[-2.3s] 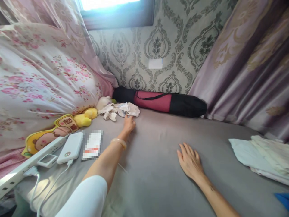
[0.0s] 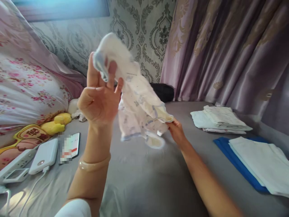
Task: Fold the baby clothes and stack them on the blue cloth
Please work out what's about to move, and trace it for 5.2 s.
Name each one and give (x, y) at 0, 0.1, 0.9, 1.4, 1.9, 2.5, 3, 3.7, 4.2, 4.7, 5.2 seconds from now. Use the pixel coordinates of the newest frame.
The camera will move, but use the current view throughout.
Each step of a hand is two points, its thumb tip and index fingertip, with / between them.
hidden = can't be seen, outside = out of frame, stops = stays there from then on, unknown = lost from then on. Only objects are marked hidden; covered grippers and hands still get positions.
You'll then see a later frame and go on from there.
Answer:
white baby shirt with blue trim: (138, 99) (135, 109) (150, 137) (149, 138) (146, 124) (141, 118) (143, 113) (143, 108) (146, 104) (148, 102) (144, 111)
left hand: (105, 86)/(101, 60) (105, 97)/(97, 77) (122, 124)/(120, 122) (139, 126)/(143, 124) (128, 108)/(128, 109) (121, 93)/(120, 95) (122, 97)/(123, 99) (122, 90)/(123, 93) (126, 88)/(126, 90) stops
right hand: (167, 120)/(166, 117) (170, 118)/(169, 116) (167, 130)/(164, 127) (164, 129)/(162, 129) (164, 110)/(164, 111) (162, 94)/(164, 95) (165, 101)/(165, 102) (169, 97)/(169, 98) (169, 91)/(170, 92) (170, 88)/(171, 89) (165, 92)/(168, 94)

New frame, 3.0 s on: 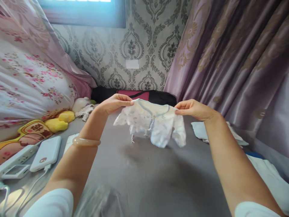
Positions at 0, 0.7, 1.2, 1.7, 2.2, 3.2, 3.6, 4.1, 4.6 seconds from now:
white baby shirt with blue trim: (153, 121) (154, 116) (155, 111) (156, 110) (153, 119) (160, 118) (161, 140) (151, 151) (150, 142)
left hand: (135, 103)/(133, 105) (136, 98)/(135, 99) (139, 96)/(137, 97) (138, 95)/(137, 96) (139, 96)/(139, 96) (131, 92)/(134, 90) (128, 90)/(131, 87) (136, 123)/(138, 123) (136, 121)/(137, 121)
right hand: (174, 111)/(172, 111) (178, 108)/(176, 108) (177, 103)/(178, 103) (178, 100)/(178, 100) (175, 104)/(176, 105) (191, 98)/(192, 99) (202, 107)/(200, 105) (167, 128)/(167, 129) (164, 125)/(163, 125)

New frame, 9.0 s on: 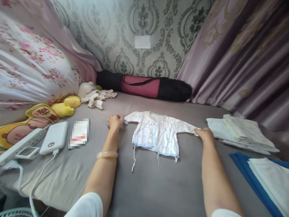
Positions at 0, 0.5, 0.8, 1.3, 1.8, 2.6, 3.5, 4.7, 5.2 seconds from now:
left hand: (123, 116)/(120, 119) (124, 121)/(124, 119) (119, 114)/(121, 112) (122, 114)/(123, 111) (124, 115)/(121, 113) (132, 105)/(130, 104) (160, 117)/(159, 115) (142, 114)/(145, 113) (145, 123)/(145, 118)
right hand: (195, 130)/(199, 132) (198, 122)/(197, 122) (194, 115)/(193, 115) (159, 115)/(160, 114) (163, 127)/(164, 120) (169, 123)/(166, 118) (167, 127)/(165, 122) (163, 118)/(163, 115) (146, 118)/(145, 111)

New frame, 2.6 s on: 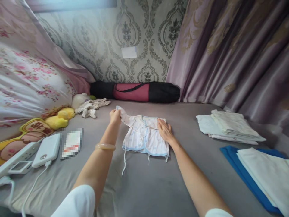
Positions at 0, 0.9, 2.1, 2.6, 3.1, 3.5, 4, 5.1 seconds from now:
white baby shirt with blue trim: (145, 135) (149, 136) (148, 137) (147, 137) (145, 136) (147, 134) (148, 135) (148, 125)
left hand: (122, 111)/(121, 110) (150, 119)/(150, 117) (134, 118)/(137, 117) (137, 126)/(137, 121) (137, 127)/(137, 119) (138, 128)/(138, 122) (131, 134)/(131, 127) (131, 120)/(134, 122)
right hand: (158, 124)/(157, 119) (157, 128)/(156, 123) (154, 120)/(155, 117) (137, 121)/(136, 115) (145, 121)/(148, 113) (156, 122)/(159, 117) (165, 127)/(165, 123) (167, 124)/(165, 125)

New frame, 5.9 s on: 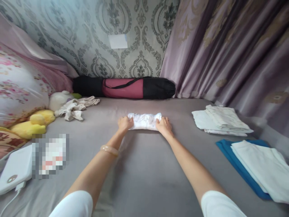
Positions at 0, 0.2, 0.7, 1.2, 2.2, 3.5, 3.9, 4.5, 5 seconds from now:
white baby shirt with blue trim: (144, 121) (144, 121) (149, 140) (148, 140) (148, 141) (142, 138) (137, 139) (135, 138) (133, 140)
left hand: (132, 117)/(129, 120) (133, 117)/(130, 118) (127, 135)/(124, 136) (142, 145)/(142, 135) (141, 140)/(138, 128) (147, 146)/(146, 137) (128, 138)/(132, 132) (123, 133)/(122, 133) (116, 135)/(118, 132)
right hand: (158, 119)/(161, 120) (156, 119)/(159, 118) (169, 137)/(171, 138) (144, 146)/(143, 135) (155, 142)/(156, 130) (152, 135)/(155, 130) (133, 133)/(136, 129) (137, 122)/(134, 117) (130, 129)/(134, 119)

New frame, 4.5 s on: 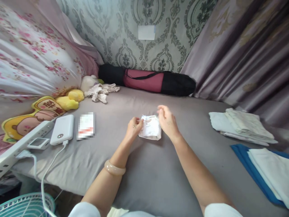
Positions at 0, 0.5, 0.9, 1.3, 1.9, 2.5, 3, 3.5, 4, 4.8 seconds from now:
white baby shirt with blue trim: (150, 127) (149, 128) (149, 128) (150, 128) (152, 125) (251, 151) outside outside hidden hidden
left hand: (142, 120)/(141, 120) (136, 121)/(137, 119) (134, 120)/(136, 118) (138, 121)/(138, 121) (153, 127)/(151, 125) (150, 129)/(151, 127) (149, 129)/(150, 127) (150, 130)/(150, 128) (156, 122)/(157, 121) (118, 98)/(119, 95)
right hand: (160, 111)/(157, 107) (151, 116)/(154, 109) (143, 120)/(146, 112) (146, 119)/(146, 114) (149, 141)/(155, 123) (279, 157)/(278, 155) outside (288, 169)/(288, 166) (185, 132)/(184, 126) (168, 132)/(170, 125)

